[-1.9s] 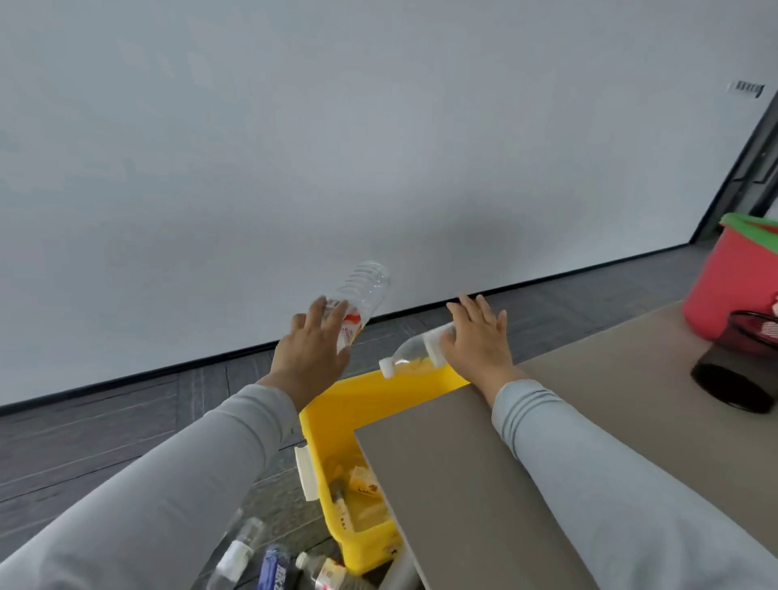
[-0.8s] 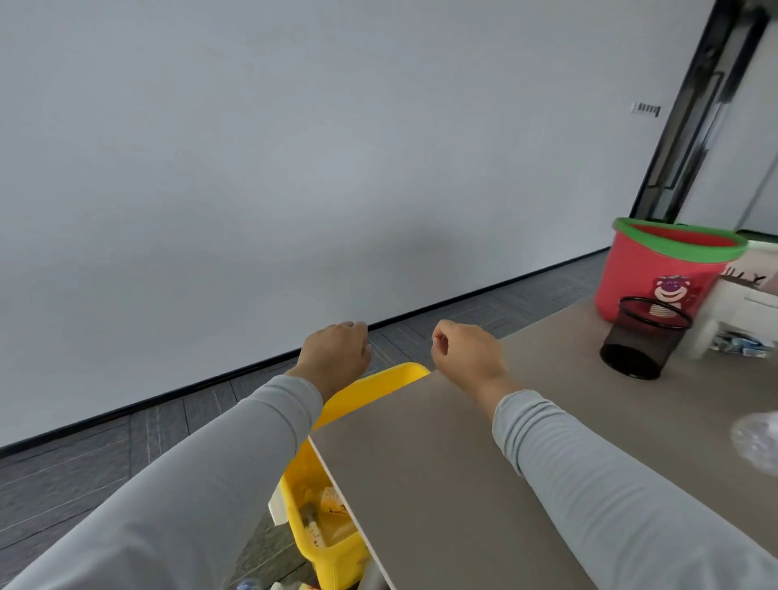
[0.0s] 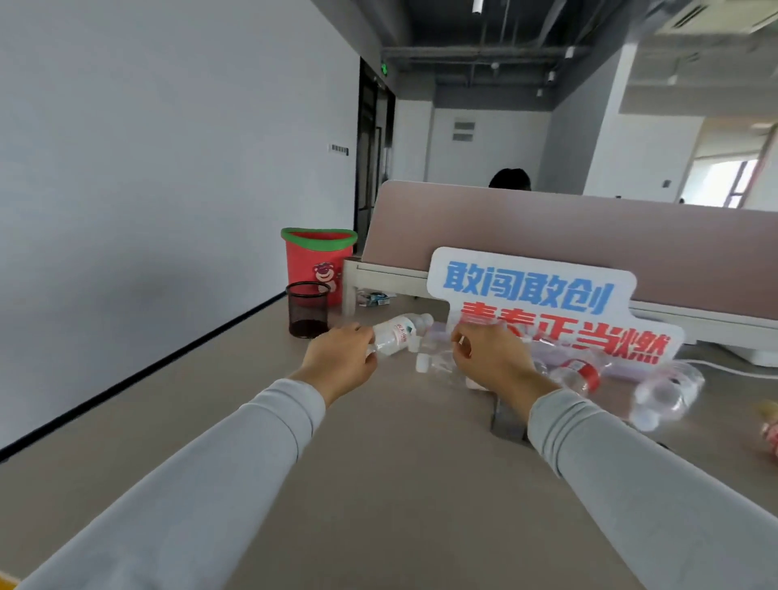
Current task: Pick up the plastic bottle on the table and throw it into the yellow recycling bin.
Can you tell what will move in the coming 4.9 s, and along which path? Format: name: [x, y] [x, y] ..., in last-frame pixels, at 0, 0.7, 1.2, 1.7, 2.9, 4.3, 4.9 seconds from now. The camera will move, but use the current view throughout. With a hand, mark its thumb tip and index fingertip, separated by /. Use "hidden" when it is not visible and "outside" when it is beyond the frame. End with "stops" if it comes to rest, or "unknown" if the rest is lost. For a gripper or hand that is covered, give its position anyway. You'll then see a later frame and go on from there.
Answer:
black-capped bottle with black and gold label: [511, 417] [589, 435] [663, 397] [603, 366] outside hidden hidden
yellow-capped bottle with red label: [771, 432] outside outside outside [18, 334] hidden hidden
left hand: [373, 345]/[369, 336] [572, 460]/[577, 398] [675, 433]/[649, 363] [624, 401]/[589, 333] outside [248, 342]/[237, 321] [493, 364]/[488, 324]
right hand: [453, 340]/[454, 339] [741, 410]/[723, 396] outside outside [55, 375]/[71, 338] [306, 338]/[310, 316] [589, 365]/[592, 341]

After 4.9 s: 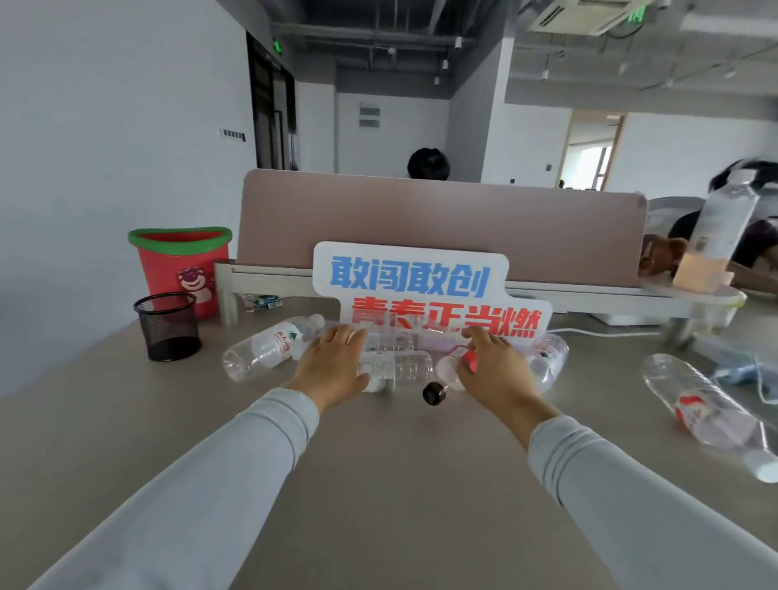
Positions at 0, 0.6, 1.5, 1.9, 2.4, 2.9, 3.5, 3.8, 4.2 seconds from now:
ribbed clear bottle with white label: [379, 370] [395, 347] [406, 345] [193, 338] outside outside hidden hidden hidden
clear bottle with white label and green logo: [545, 361] [544, 359] [525, 324] [287, 320] outside outside hidden hidden hidden
left hand: [372, 365]/[366, 323] [401, 369]/[377, 324] [412, 369]/[385, 319] [210, 372]/[158, 333] outside outside outside outside [153, 367]/[141, 338]
right hand: [461, 354]/[465, 328] [515, 369]/[520, 346] [515, 365]/[533, 320] [294, 374]/[304, 315] outside outside outside outside [238, 353]/[242, 326]

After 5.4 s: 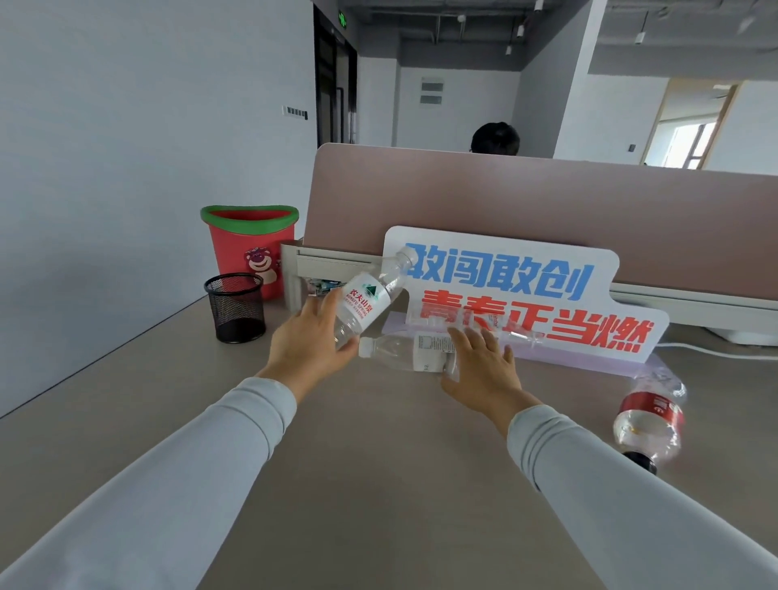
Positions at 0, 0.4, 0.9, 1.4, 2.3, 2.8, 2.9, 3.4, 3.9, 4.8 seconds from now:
clear bottle with white label, red text and green logo: [363, 300] [340, 303] [90, 290] outside hidden hidden hidden hidden hidden hidden
clear bottle with white label and green logo: [428, 353] [407, 361] [203, 332] outside hidden hidden hidden hidden hidden hidden
clear bottle with red and white label: [477, 325] [477, 325] [477, 325] [477, 325] [477, 325] [477, 325] [477, 325] [477, 325] [477, 325] [467, 349]
black-capped cola bottle with red label: [650, 415] [650, 415] [650, 415] [650, 415] [650, 415] [650, 415] [650, 415] [650, 415] [659, 420] [643, 380]
left hand: [355, 332]/[335, 285] [331, 339]/[307, 290] [74, 346]/[22, 285] outside outside [45, 386]/[38, 358] [132, 374]/[124, 345] [458, 374]/[449, 342] [534, 378]/[524, 344] [498, 365]/[502, 322]
right hand: [437, 374]/[448, 327] [414, 381]/[434, 341] [202, 360]/[233, 313] outside outside [153, 368]/[168, 334] [224, 361]/[238, 327] [551, 382]/[564, 345] [631, 429]/[640, 396] [627, 416]/[648, 361]

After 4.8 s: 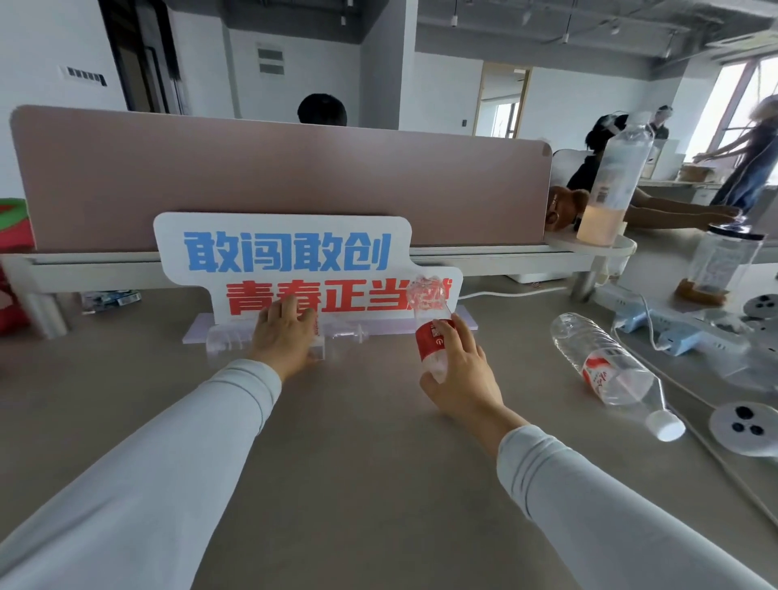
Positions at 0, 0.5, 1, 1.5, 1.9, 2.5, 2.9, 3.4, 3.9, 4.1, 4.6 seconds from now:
clear bottle with red and white label: [286, 339] [175, 348] outside hidden hidden hidden hidden hidden hidden hidden hidden
black-capped cola bottle with red label: [433, 337] [331, 326] outside hidden outside stops
clear bottle with red and white label: [608, 370] [608, 370] [608, 370] [608, 370] [608, 370] [608, 370] [608, 370] [608, 370] [610, 368] [604, 363] [441, 321]
left hand: [315, 351]/[314, 304] [216, 372]/[179, 312] unknown
right hand: [424, 373]/[436, 318] [332, 371]/[348, 302] outside unknown

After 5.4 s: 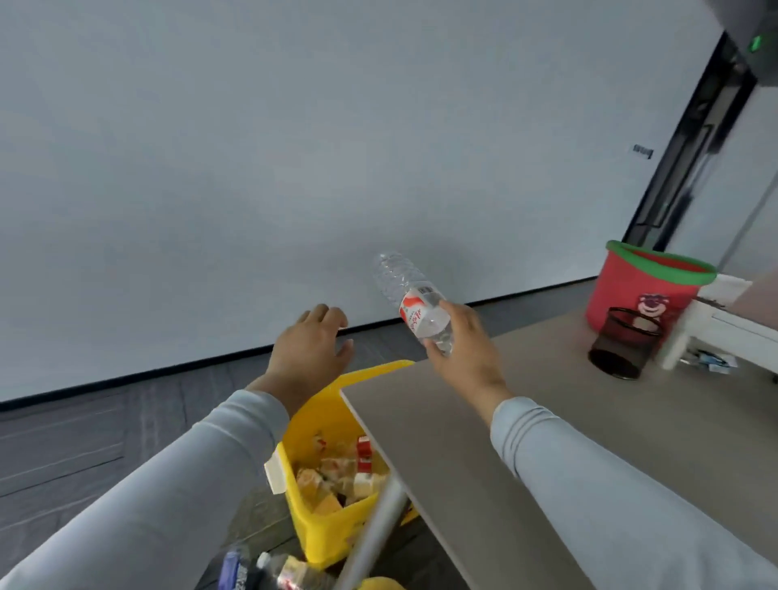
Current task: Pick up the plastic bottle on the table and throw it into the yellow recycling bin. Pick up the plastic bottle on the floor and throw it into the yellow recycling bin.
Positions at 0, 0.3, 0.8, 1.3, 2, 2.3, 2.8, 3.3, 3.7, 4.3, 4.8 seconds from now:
clear bottle with red and white label: [416, 303] [361, 373] hidden hidden hidden hidden hidden hidden hidden hidden hidden
left hand: [350, 334]/[343, 317] [313, 322]/[308, 303] [307, 371]/[298, 350] [190, 503]/[182, 466] outside outside outside outside outside outside outside
right hand: [427, 343]/[441, 305] [373, 325]/[388, 297] [360, 364]/[367, 337] [280, 497]/[288, 449] outside outside outside outside outside outside outside

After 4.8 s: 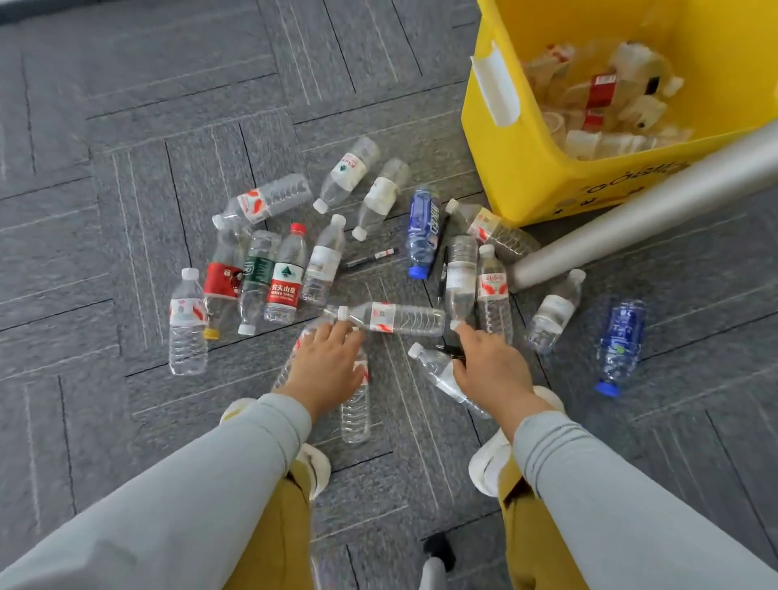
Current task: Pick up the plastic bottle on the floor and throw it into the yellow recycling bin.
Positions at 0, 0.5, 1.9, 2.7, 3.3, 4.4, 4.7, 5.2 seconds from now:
clear bottle with red and white label: [355, 392] [355, 392] [360, 368] [458, 156] [626, 80] [590, 104] [590, 104] hidden
clear bottle with white label and white cap: [449, 377] [449, 377] [436, 299] outside [757, 90] hidden hidden hidden
left hand: [366, 359]/[362, 327] [366, 378]/[359, 346] [381, 378]/[380, 333] [494, 177]/[465, 110] [682, 88]/outside [541, 295]/[534, 263] [494, 311]/[485, 284] [483, 317]/[479, 293]
right hand: [454, 353]/[455, 322] [457, 368]/[463, 343] [434, 328]/[456, 295] [646, 45]/outside [749, 173]/outside [595, 327]/[611, 303] [588, 351]/[606, 330] [594, 358]/[624, 344]

